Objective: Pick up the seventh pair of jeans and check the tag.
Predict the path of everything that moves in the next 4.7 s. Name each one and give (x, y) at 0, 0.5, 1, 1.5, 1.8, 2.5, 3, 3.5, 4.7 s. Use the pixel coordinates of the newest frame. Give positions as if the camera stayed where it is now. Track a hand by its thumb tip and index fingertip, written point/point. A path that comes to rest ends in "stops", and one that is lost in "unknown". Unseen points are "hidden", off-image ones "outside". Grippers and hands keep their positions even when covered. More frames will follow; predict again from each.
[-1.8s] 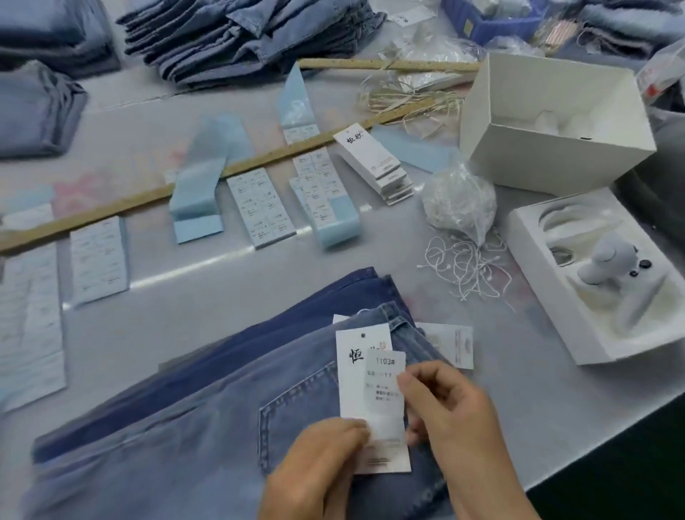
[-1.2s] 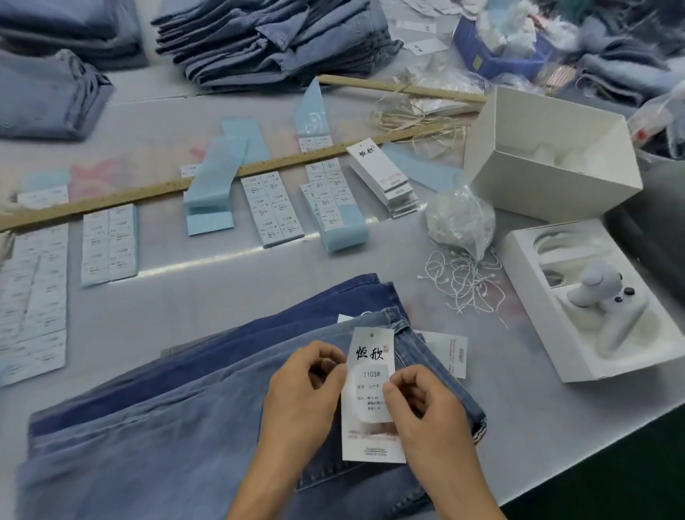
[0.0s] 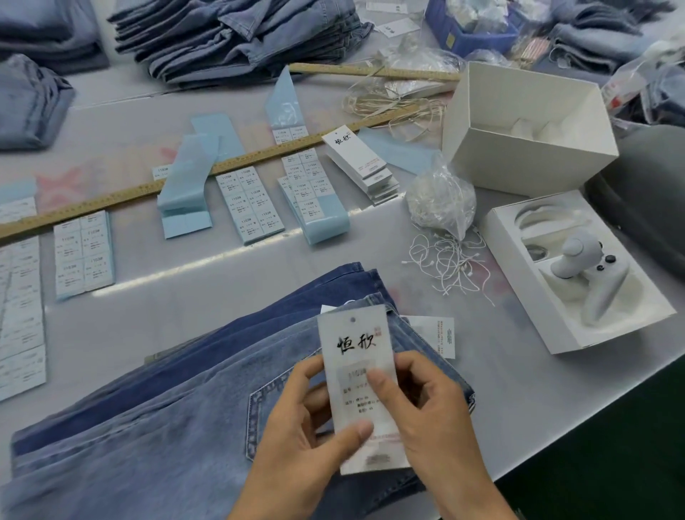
white hang tag: (362, 388) (342, 369) (337, 374) (363, 356) (393, 369) (375, 377) (565, 169) hidden (465, 365)
small white size sticker: (361, 390) (340, 368) (335, 367) (360, 350) (386, 359) (370, 365) hidden hidden hidden
white tag string: hidden hidden (440, 265) (356, 288) (364, 295) (344, 304) (470, 234) (503, 282) (371, 319)
left hand: (376, 427)/(348, 364) (331, 308)/(343, 333) (327, 314)/(335, 312) (346, 297)/(350, 284) (346, 299)/(370, 285) (351, 300)/(355, 307) (464, 228)/(461, 229) (384, 317)/(381, 317) (364, 311)/(370, 313)
right hand: (368, 376)/(367, 369) (444, 297)/(439, 289) (436, 276)/(436, 282) (362, 295)/(357, 284) (366, 291)/(370, 286) (371, 300)/(373, 278) (463, 236)/(462, 226) (487, 282)/(483, 275) (373, 317)/(367, 322)

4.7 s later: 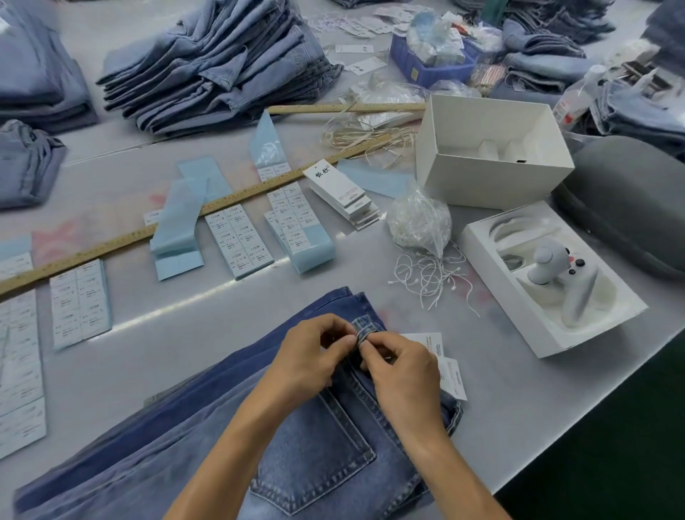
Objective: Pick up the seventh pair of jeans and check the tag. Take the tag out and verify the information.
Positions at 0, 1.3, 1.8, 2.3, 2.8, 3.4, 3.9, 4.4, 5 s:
white hang tag: (449, 377) (358, 309) (366, 295) (368, 293) (378, 322) (392, 296) (395, 296) (389, 308) (382, 328)
white tag string: (359, 342) (333, 329) (371, 321) (378, 312) (378, 315) (375, 320) (371, 320) (372, 322) (347, 325)
left hand: (352, 335)/(357, 337) (304, 314)/(311, 311) (357, 330)/(365, 325) (365, 316)/(371, 316) (366, 311)/(367, 317) (367, 324)/(365, 331) (367, 321)/(364, 329) (372, 324)/(363, 323) (261, 335)/(264, 336)
right hand: (360, 340)/(355, 345) (363, 327)/(362, 321) (376, 329)/(376, 321) (386, 314)/(387, 307) (391, 310)/(388, 305) (383, 318)/(377, 315) (377, 320)/(373, 318) (377, 328)/(367, 326) (305, 341)/(291, 332)

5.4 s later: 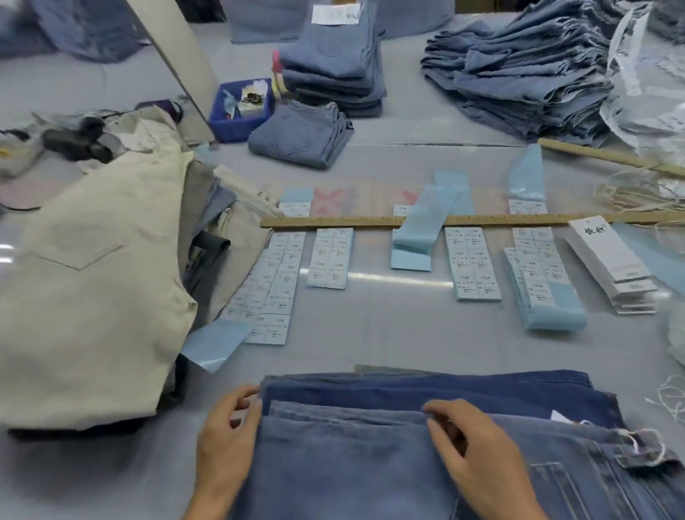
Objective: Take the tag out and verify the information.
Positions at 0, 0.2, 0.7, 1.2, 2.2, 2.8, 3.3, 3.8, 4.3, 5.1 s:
cream jeans: (96, 284) (96, 284) (90, 290) (86, 284) hidden hidden (462, 498) outside outside outside
left hand: (259, 400)/(260, 389) (105, 409)/(80, 428) (46, 392)/(33, 412) outside unknown
right hand: (431, 428)/(424, 418) (419, 434)/(412, 429) (422, 452)/(410, 431) (418, 440)/(409, 429) unknown

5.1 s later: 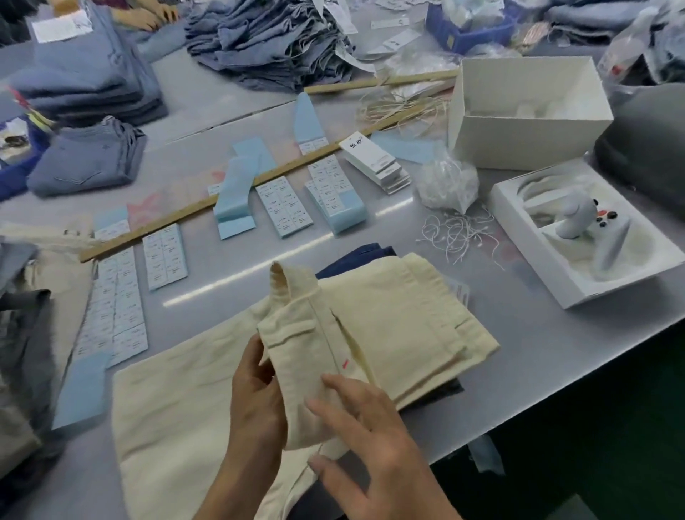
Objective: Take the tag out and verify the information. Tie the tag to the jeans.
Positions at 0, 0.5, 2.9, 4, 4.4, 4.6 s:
cream jeans: (289, 381) (280, 391) (340, 257) stops
left hand: (312, 350)/(298, 333) (326, 353)/(315, 336) (313, 247)/(324, 248) (350, 229)/(337, 205) (349, 229)/(341, 209) (342, 213)/(339, 216)
right hand: (304, 461)/(306, 393) (392, 372)/(391, 353) (344, 198)/(338, 194) (358, 209)/(355, 189) (356, 210)/(350, 207) (353, 205)/(349, 213)

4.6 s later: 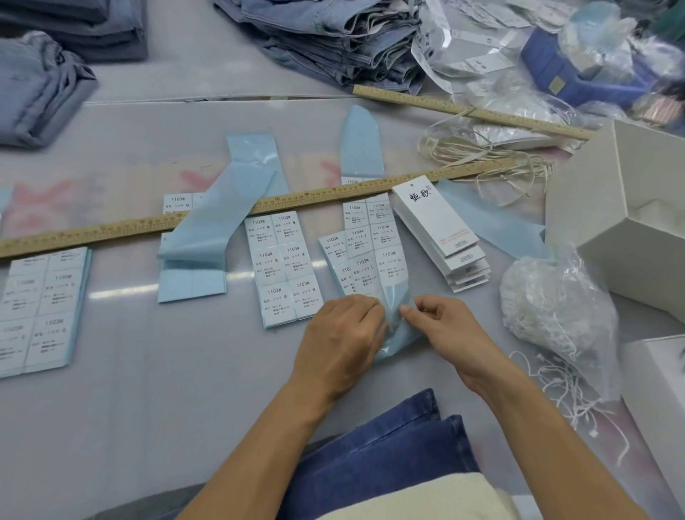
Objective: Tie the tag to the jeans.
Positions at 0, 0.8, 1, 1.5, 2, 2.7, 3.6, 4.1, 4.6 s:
blue-backed sticker strip: (372, 257) (380, 265) (380, 265) (352, 262) (353, 262) (358, 255) (348, 239) (338, 203) (344, 212)
small white size sticker: hidden hidden (376, 315) (322, 301) (315, 310) (307, 281) (335, 242) (335, 289) (359, 274)
left hand: (383, 320)/(374, 319) (390, 342)/(386, 331) (383, 336)/(382, 335) (302, 314)/(303, 317) (293, 308)/(295, 313) (304, 287)/(306, 300) (320, 254)/(324, 261) (317, 299)/(327, 305) (347, 295)/(349, 302)
right hand: (401, 304)/(392, 315) (400, 320)/(393, 322) (402, 321)/(396, 325) (408, 299)/(404, 294) (368, 332)/(369, 337) (376, 315)/(387, 277) (389, 297)/(360, 270) (366, 244)/(350, 223) (383, 289)/(376, 295)

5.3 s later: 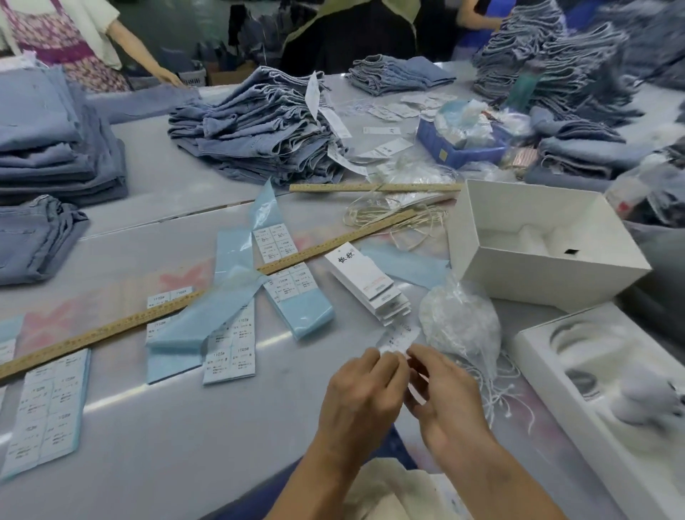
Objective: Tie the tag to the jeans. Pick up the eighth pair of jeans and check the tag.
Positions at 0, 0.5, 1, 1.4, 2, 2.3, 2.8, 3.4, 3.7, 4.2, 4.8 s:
small white size sticker: (397, 339) (447, 351) (449, 392) (451, 394) outside outside outside outside outside outside outside
white hang tag: (359, 271) (359, 271) (358, 264) (354, 233) outside outside outside outside outside outside outside
left hand: (390, 370)/(396, 374) (432, 365)/(433, 360) (384, 285)/(366, 286) (350, 228)/(348, 230) outside outside outside outside outside outside outside
right hand: (404, 348)/(403, 351) (440, 368)/(441, 371) (449, 407)/(450, 412) (453, 408)/(453, 412) outside outside outside outside outside (521, 503)/(524, 508) (495, 443)/(476, 434)

